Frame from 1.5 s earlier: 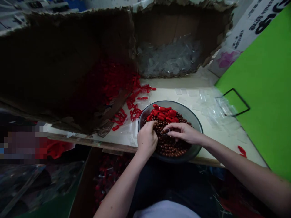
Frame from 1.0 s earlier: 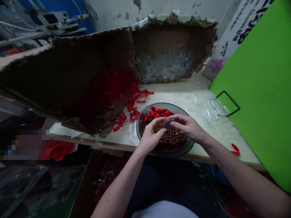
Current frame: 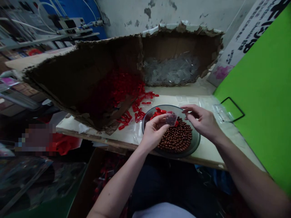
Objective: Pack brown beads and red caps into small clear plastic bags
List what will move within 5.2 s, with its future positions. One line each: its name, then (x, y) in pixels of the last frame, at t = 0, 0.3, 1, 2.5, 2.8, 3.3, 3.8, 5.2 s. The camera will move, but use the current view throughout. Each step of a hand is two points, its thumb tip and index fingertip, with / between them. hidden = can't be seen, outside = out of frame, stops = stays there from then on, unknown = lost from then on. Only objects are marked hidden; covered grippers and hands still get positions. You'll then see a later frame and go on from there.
small clear plastic container: (171, 119) (173, 120) (174, 123) (177, 128) (177, 129) (172, 126) stops
left hand: (171, 125)/(170, 115) (176, 127)/(173, 116) (176, 131)/(173, 119) (177, 135)/(178, 125) (178, 136)/(177, 126) (172, 131)/(170, 124) (176, 133)/(172, 124) (171, 127)/(172, 125)
right hand: (186, 115)/(180, 109) (185, 121)/(178, 118) (175, 132)/(172, 132) (180, 121)/(177, 120) (182, 123)/(174, 120) (175, 127)/(173, 124) (171, 124)/(171, 121) (182, 122)/(179, 116)

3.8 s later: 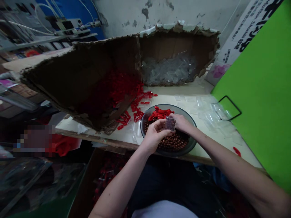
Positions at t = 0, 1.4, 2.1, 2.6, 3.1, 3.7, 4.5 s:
small clear plastic container: (170, 124) (171, 124) (168, 122) (169, 124) (171, 125) (169, 129) (168, 131)
red plastic cap: hidden (180, 117) (178, 111) (172, 117) (174, 119) (172, 123) (174, 125)
left hand: (173, 131)/(169, 122) (169, 125)/(170, 123) (167, 123)/(167, 121) (171, 123)/(171, 121) (172, 123)/(173, 122) (170, 126)/(171, 126) (168, 127)/(171, 126)
right hand: (169, 123)/(170, 120) (179, 120)/(176, 114) (180, 113)/(183, 112) (176, 118)/(177, 116) (177, 124)/(174, 115) (175, 129)/(173, 118) (177, 110)/(169, 113)

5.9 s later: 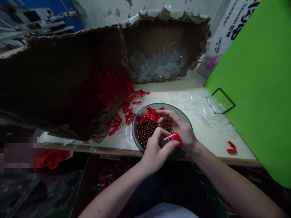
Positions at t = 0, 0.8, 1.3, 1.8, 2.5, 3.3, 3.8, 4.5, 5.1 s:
small clear plastic container: (167, 140) (169, 148) hidden hidden hidden hidden hidden hidden hidden
red plastic cap: (176, 139) (174, 149) hidden hidden hidden hidden hidden hidden hidden
small clear plastic container: hidden hidden hidden (204, 112) (172, 125) (162, 129) (156, 131) (158, 126) (159, 129)
left hand: (177, 141)/(171, 140) (168, 152)/(176, 151) unknown
right hand: (172, 111)/(158, 113) (166, 121)/(154, 124) (198, 116)/(200, 111) (201, 116)/(204, 112) (174, 126)/(172, 124) (160, 134)/(159, 137) (158, 134)/(154, 129) (165, 120)/(160, 117) (163, 125)/(161, 123)

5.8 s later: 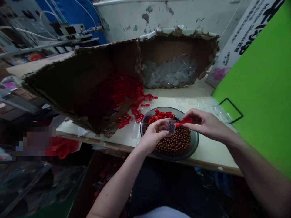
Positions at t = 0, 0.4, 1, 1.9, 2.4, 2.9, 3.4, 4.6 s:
small clear plastic container: (170, 126) (169, 126) (169, 131) (167, 124) (173, 127) (172, 128) (175, 129) (172, 133)
red plastic cap: (186, 122) (189, 121) (189, 129) (185, 132) (184, 119) (185, 123) (181, 122) (174, 126)
left hand: (171, 134)/(171, 120) (170, 131)/(170, 120) (171, 133)/(173, 127) (170, 130)/(169, 117) (175, 131)/(174, 120) (173, 130)/(173, 122) (177, 134)/(177, 124) (176, 132)/(179, 128)
right hand: (183, 125)/(184, 121) (187, 122)/(182, 122) (179, 133)/(173, 130) (181, 125)/(177, 125) (187, 117)/(181, 114) (188, 122)/(188, 112) (180, 121)/(180, 111) (175, 127)/(173, 119)

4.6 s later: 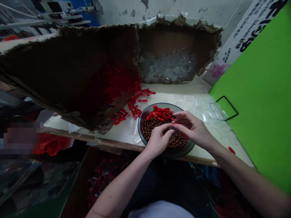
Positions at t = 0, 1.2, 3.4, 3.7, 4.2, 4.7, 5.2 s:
small clear plastic container: (172, 131) (179, 137) hidden hidden hidden hidden hidden
red plastic cap: (175, 124) (186, 134) hidden hidden hidden hidden hidden
small clear plastic container: hidden hidden (192, 117) (197, 111) (183, 118) (167, 126) (170, 122)
left hand: (176, 130)/(178, 126) (183, 134)/(184, 133) (102, 139)/(88, 138) (143, 124)/(139, 115) (149, 126)/(153, 118) (149, 125)/(153, 118) (170, 129)/(169, 120)
right hand: (175, 125)/(173, 116) (196, 105)/(180, 101) (188, 118)/(192, 115) (194, 113)/(195, 109) (166, 130)/(163, 131) (167, 130)/(165, 126) (173, 126)/(171, 116)

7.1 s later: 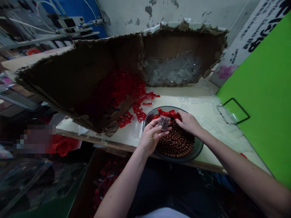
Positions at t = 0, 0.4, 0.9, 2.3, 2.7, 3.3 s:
small clear plastic container: (164, 123) (170, 129) (171, 130) (181, 144) (120, 149) hidden
red plastic cap: (176, 116) (174, 123) (172, 123) (188, 146) (123, 142) hidden
left hand: (164, 126)/(164, 120) (171, 128)/(171, 126) (172, 129)/(171, 126) (185, 138)/(185, 147) (121, 142)/(121, 143) (119, 143)/(110, 135)
right hand: (177, 119)/(176, 116) (179, 125)/(172, 121) (179, 126)/(174, 121) (191, 115)/(172, 119) (218, 115)/(215, 114) (195, 118)/(199, 119)

